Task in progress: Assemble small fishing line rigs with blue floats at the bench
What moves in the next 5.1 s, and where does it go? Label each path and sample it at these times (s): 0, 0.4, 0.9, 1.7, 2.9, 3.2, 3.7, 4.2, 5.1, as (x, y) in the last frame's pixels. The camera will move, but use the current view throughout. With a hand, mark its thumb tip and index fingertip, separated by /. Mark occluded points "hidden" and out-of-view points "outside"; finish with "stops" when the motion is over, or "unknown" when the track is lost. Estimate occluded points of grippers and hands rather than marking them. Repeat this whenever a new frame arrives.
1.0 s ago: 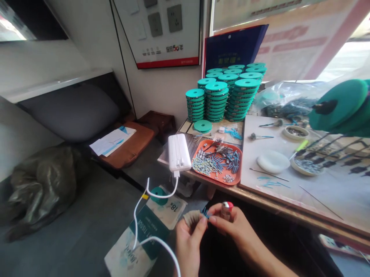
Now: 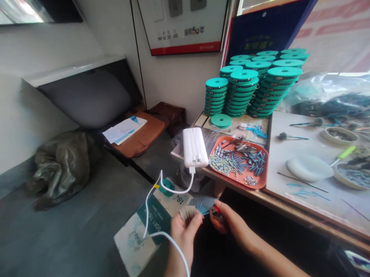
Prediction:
lighter with red button: (217, 213) (215, 213) (217, 213) (217, 206) (215, 208) (218, 221) (219, 214) (220, 216) (233, 199)
bunch of small blue tubes: (202, 209) (202, 210) (200, 204) (214, 206) (217, 207) (213, 206) (210, 207) (212, 209) (205, 209)
left hand: (202, 212)/(202, 218) (202, 212)/(202, 217) (202, 206)/(205, 215) (218, 209)/(222, 210) (215, 213)/(215, 217) (215, 214)/(216, 212) (213, 216)/(215, 213) (214, 217)/(218, 217) (205, 212)/(203, 215)
right hand: (214, 199)/(218, 225) (213, 198)/(220, 227) (216, 193)/(212, 218) (221, 199)/(222, 213) (221, 206)/(211, 209) (222, 217)/(211, 202) (222, 209)/(214, 200) (224, 211)/(219, 204) (230, 203)/(225, 209)

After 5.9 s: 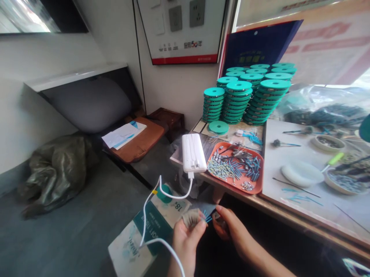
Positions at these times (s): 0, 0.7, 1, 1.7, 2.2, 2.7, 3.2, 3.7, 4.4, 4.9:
bunch of small blue tubes: (206, 217) (208, 217) (209, 217) (209, 218) (210, 219) (211, 219) (212, 221) (212, 221) (214, 224) (216, 227)
left hand: (206, 219)/(204, 223) (207, 220)/(206, 227) (207, 220)/(207, 226) (207, 220)/(206, 227) (209, 221)/(209, 229) (210, 222)/(208, 230) (211, 223)/(209, 230) (212, 224)/(211, 230) (214, 226)/(212, 231) (216, 231)/(212, 235)

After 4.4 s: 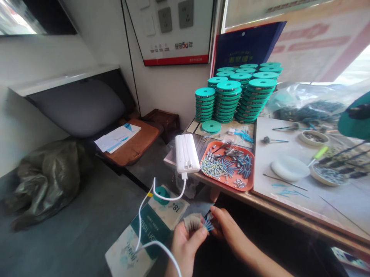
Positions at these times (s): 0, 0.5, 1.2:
left hand: (207, 227)/(206, 232) (209, 232)/(206, 236) (209, 235)/(205, 236)

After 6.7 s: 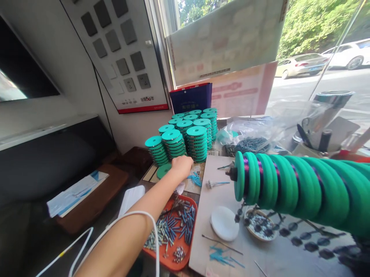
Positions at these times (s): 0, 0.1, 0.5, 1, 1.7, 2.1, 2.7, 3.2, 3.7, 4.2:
left hand: (192, 168)/(190, 164) (193, 168)/(192, 164) (190, 160)/(191, 160) outside outside outside outside outside outside outside

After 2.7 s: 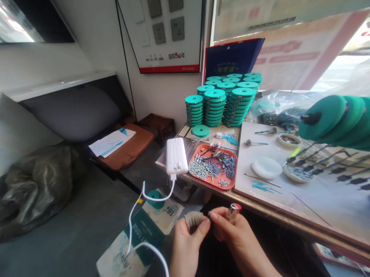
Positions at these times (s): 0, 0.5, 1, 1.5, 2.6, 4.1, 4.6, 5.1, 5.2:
lighter with red button: (233, 213) (228, 214) (204, 219) (197, 221) (197, 219) (202, 218) (205, 221) (209, 225) (207, 227)
few small blue tubes: (209, 217) (205, 215) (193, 220) (188, 222) (190, 222) (192, 226) (193, 226) (195, 225) (196, 224)
left hand: (212, 218)/(212, 226) (207, 217)/(208, 223) (192, 222)/(191, 225) (186, 222)/(187, 228) (188, 224)/(187, 228) (190, 225)/(190, 231) (195, 231)/(204, 235) (193, 224)/(192, 225) (195, 223)/(193, 224)
right hand: (209, 212)/(209, 221) (205, 216)/(206, 220) (204, 205)/(204, 230) (195, 207)/(201, 235) (194, 205)/(203, 231) (197, 203)/(196, 228) (196, 237)/(197, 247) (190, 227)/(196, 239) (192, 227)/(194, 237)

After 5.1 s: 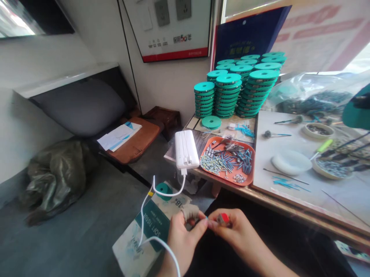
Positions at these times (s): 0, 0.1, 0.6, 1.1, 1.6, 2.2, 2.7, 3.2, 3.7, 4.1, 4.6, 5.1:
lighter with red button: (223, 221) (221, 222) (231, 211) (226, 217) (231, 212) (231, 213) (229, 212) (228, 211) (228, 212) (231, 213) (235, 209) (236, 207)
few small blue tubes: (208, 220) (209, 219) (206, 221) (209, 220) (212, 219) (213, 219) (212, 218) (211, 217) (210, 217) (210, 215) stops
left hand: (206, 219)/(204, 220) (208, 218)/(205, 218) (205, 213)/(201, 216) (217, 226)/(203, 202) (217, 221)/(218, 225) (213, 220)/(213, 223) (212, 219)/(213, 224) (211, 222)/(216, 223) (216, 217)/(219, 226) (214, 216)/(214, 227) (215, 215)/(218, 226) (215, 216)/(217, 221)
right hand: (203, 223)/(210, 234) (205, 222)/(207, 232) (212, 216)/(214, 222) (208, 223)/(211, 227) (212, 218)/(212, 216) (213, 220)/(214, 223) (213, 219)/(211, 216) (217, 219)/(221, 223) (210, 216)/(212, 218) (210, 216)/(213, 220) (213, 209)/(216, 215) (215, 209)/(216, 211)

